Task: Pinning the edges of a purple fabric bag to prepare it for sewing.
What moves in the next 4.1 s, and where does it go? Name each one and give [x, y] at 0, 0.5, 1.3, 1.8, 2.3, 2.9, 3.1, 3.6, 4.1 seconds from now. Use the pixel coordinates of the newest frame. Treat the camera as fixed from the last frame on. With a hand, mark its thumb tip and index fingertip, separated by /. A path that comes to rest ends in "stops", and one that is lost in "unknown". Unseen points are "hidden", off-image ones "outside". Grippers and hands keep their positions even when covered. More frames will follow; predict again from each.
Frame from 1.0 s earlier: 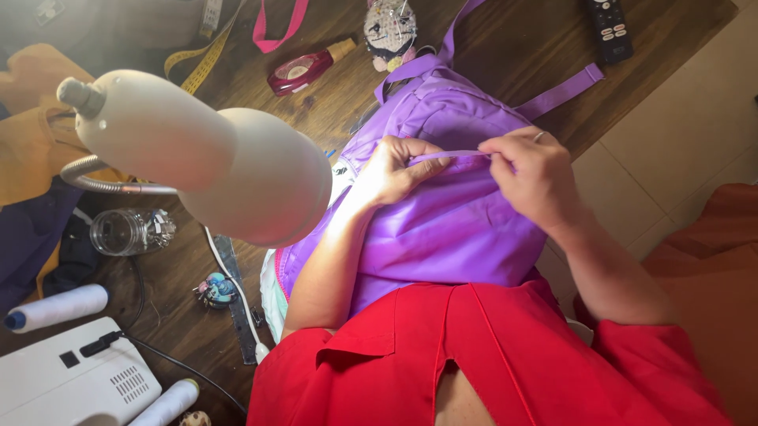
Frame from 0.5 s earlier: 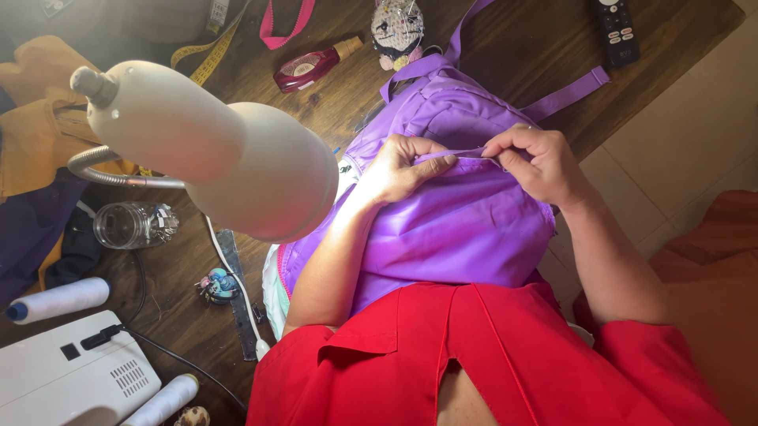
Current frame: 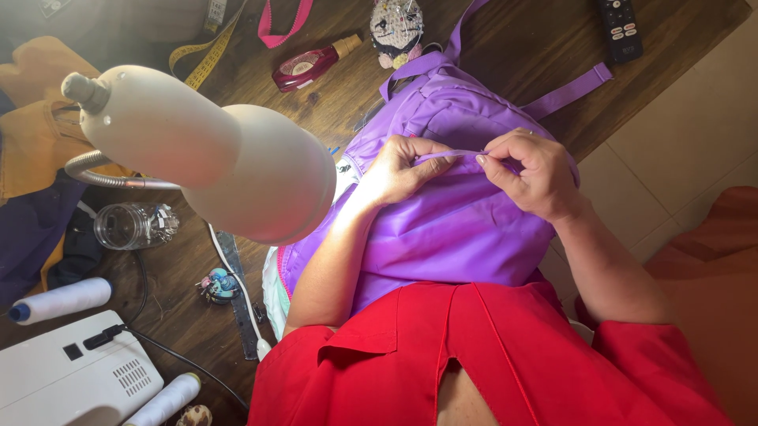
left hand: [453, 161]/[460, 160] [446, 171]/[453, 166] [431, 165]/[435, 153] [430, 167]/[436, 156] [430, 168]/[435, 159] [431, 169]/[439, 160] [430, 168]/[439, 160] [439, 153]/[437, 154] [453, 156]/[448, 152]
right hand: [484, 155]/[490, 161] [482, 161]/[483, 152] [480, 158]/[477, 157] [471, 153]/[468, 146] [473, 157]/[468, 156] [459, 153]/[461, 151] [460, 151]/[462, 155] [482, 157]/[475, 162] [482, 162]/[479, 162]

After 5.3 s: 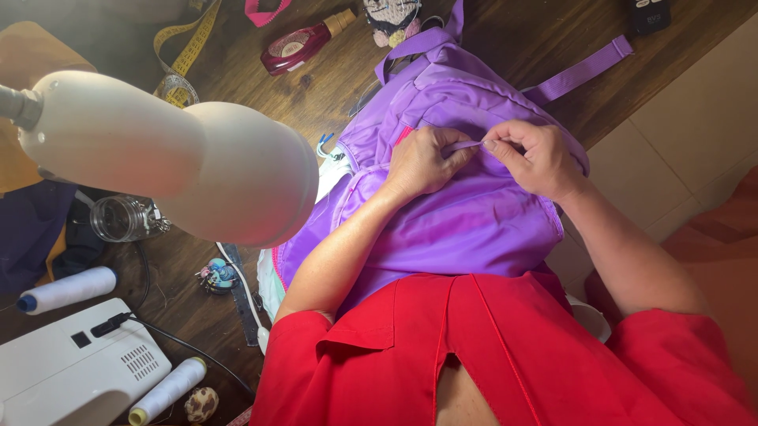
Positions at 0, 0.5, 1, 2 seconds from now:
right hand: [489, 141]/[490, 143] [493, 148]/[487, 148] [499, 148]/[485, 153] [466, 145]/[466, 148]

